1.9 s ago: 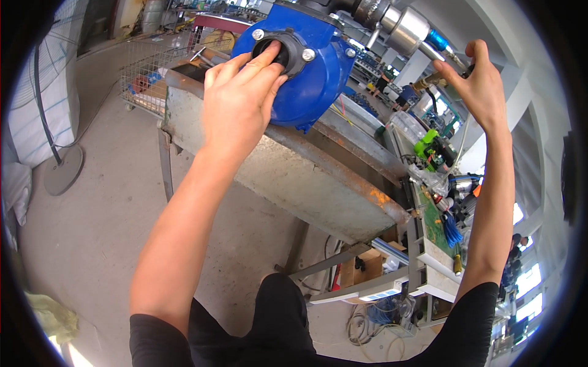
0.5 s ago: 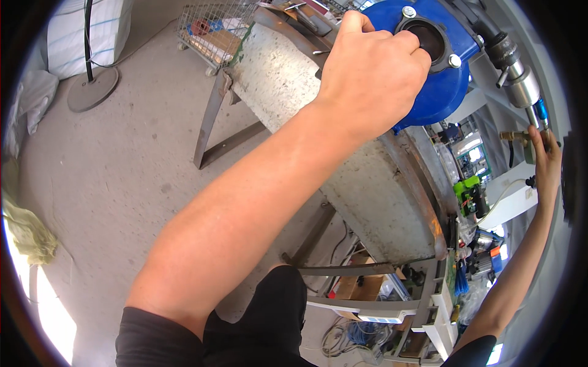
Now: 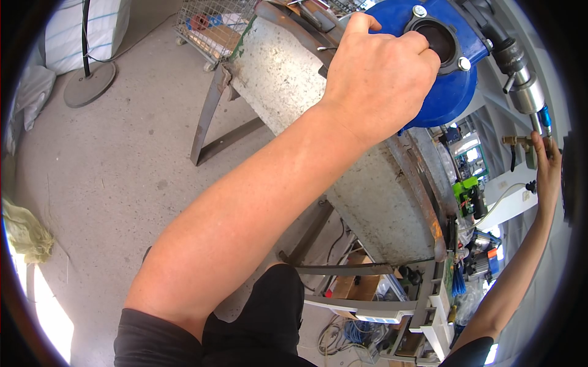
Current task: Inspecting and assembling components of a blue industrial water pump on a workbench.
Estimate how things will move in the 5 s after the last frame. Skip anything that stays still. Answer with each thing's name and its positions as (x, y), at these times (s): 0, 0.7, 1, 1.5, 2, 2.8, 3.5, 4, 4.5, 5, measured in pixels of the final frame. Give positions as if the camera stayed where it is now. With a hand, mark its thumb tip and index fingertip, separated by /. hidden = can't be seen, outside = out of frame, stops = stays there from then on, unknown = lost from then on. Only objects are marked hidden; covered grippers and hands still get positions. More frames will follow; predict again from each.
metal pressure test fitting with gauge and valves: (537, 116) (539, 117) (540, 118) (539, 117) (538, 119) (538, 119) (528, 126) (526, 126) (535, 120) (535, 119)
left hand: (424, 72)/(419, 61) (424, 71)/(420, 63) (415, 68)/(416, 70) (410, 70)/(415, 72) (415, 72)/(416, 73) (423, 73)/(416, 71) (409, 76)/(420, 38) (418, 83)/(415, 59) (401, 75)/(408, 62) (418, 80)/(419, 55)
right hand: (534, 138)/(537, 143) (536, 139)/(539, 147) (535, 141)/(538, 143) (536, 140)/(538, 144) (535, 140)/(537, 146) (535, 141)/(537, 150) (525, 139)/(534, 158) (524, 140)/(532, 158) (532, 141)/(533, 147) (533, 141)/(534, 147)

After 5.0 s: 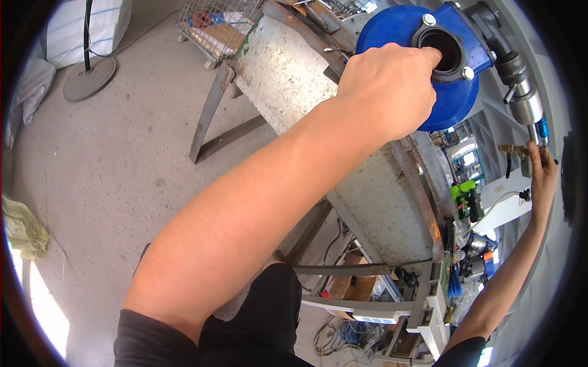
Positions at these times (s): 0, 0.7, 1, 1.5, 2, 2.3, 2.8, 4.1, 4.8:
metal pressure test fitting with gauge and valves: (534, 126) (535, 126) (536, 126) (538, 126) (542, 132) (544, 132) (543, 133) (505, 162) (482, 175)
left hand: (422, 85)/(424, 60) (421, 95)/(428, 55) (423, 95)/(426, 48) (431, 90)/(436, 63) (429, 93)/(433, 86) (430, 87)/(433, 79) (422, 87)/(436, 71) (430, 48)/(435, 38) (419, 59)/(421, 55)
right hand: (530, 147)/(532, 152) (532, 147)/(534, 156) (533, 146)/(534, 155) (535, 145)/(536, 157) (541, 147)/(541, 160) (542, 148)/(542, 160) (541, 148)/(542, 161) (504, 181)/(517, 178) (500, 196)/(513, 175)

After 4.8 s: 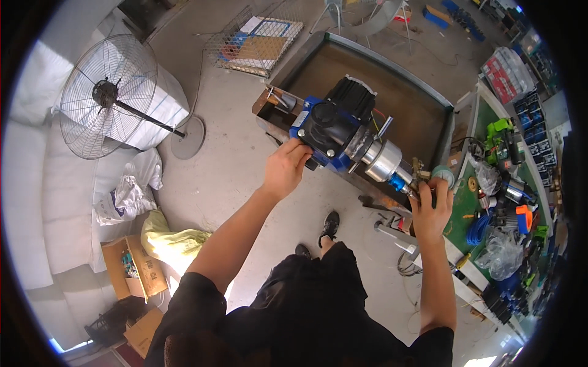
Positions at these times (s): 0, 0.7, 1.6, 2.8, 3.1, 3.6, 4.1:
metal pressure test fitting with gauge and valves: (404, 176) (400, 184) (378, 187) (387, 184) (390, 184) (391, 183) (409, 201)
left hand: (308, 157)/(308, 154) (323, 144)/(329, 107) (312, 148)/(318, 118) (313, 149)/(323, 119) (316, 148)/(325, 118) (315, 149)/(324, 120) (315, 148)/(320, 117)
right hand: (413, 196)/(421, 185) (414, 197)/(420, 186) (390, 237)/(393, 228) (383, 202)/(395, 185) (381, 201)/(396, 187) (383, 205)/(390, 186) (407, 225)/(408, 203)

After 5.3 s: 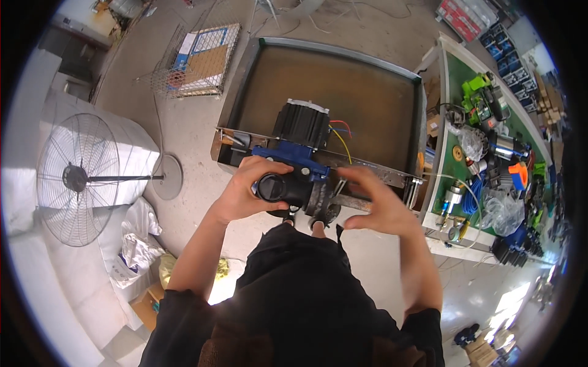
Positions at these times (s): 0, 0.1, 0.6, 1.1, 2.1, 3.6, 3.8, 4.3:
blue water pump with black motor and elbow pipe: (296, 160) (292, 159) (292, 163) (310, 157) (433, 363) (511, 330) (520, 322) (534, 306)
left hand: (286, 207)/(290, 170) (279, 206)/(279, 170) (255, 182)/(282, 181) (267, 170)/(285, 172) (431, 343)/(445, 338) (510, 322)/(514, 322) (521, 315)/(523, 312) (536, 299)/(536, 297)
right hand: (347, 228)/(345, 175) (313, 227)/(313, 175) (302, 205)/(316, 175) (354, 170)/(369, 147) outside (511, 342)/(510, 341) unknown

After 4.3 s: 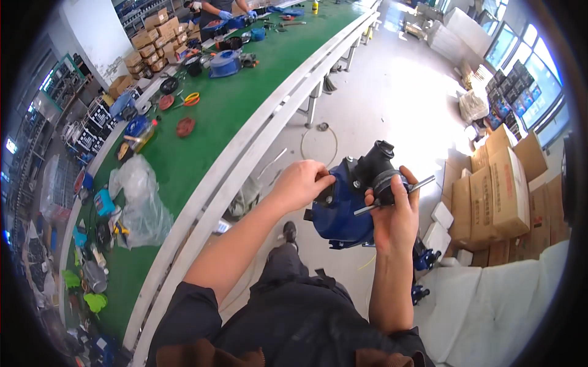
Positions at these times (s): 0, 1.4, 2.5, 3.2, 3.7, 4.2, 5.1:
blue water pump with black motor and elbow pipe: (352, 202) (346, 33) (312, 22) (314, 25) (314, 27) (314, 27) (313, 33)
left hand: (331, 180)/(324, 179) (333, 36)/(327, 38) (297, 30)/(295, 32) (304, 32)/(301, 31) (299, 33)/(294, 38) stops
right hand: (398, 175)/(401, 165) (355, 17)/(353, 16) (318, 15)/(314, 15) (323, 27)/(320, 23) (324, 28)/(321, 23) (323, 28)/(321, 23) (323, 10)/(318, 9)

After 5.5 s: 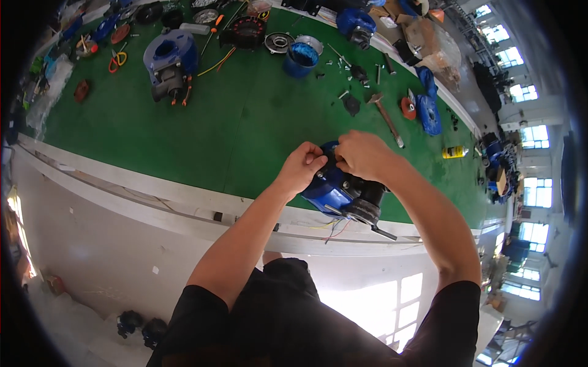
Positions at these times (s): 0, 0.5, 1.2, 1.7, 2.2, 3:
left hand: (325, 159)/(322, 156) (331, 160)/(325, 159) (323, 159)/(320, 157) (327, 159)/(323, 155) (337, 181)/(323, 159) (335, 190)/(331, 175)
right hand: (344, 166)/(347, 163) (346, 163)/(344, 163) (333, 166)/(340, 160) (350, 155)/(354, 152) (380, 160)/(385, 154) (382, 169)/(387, 164)

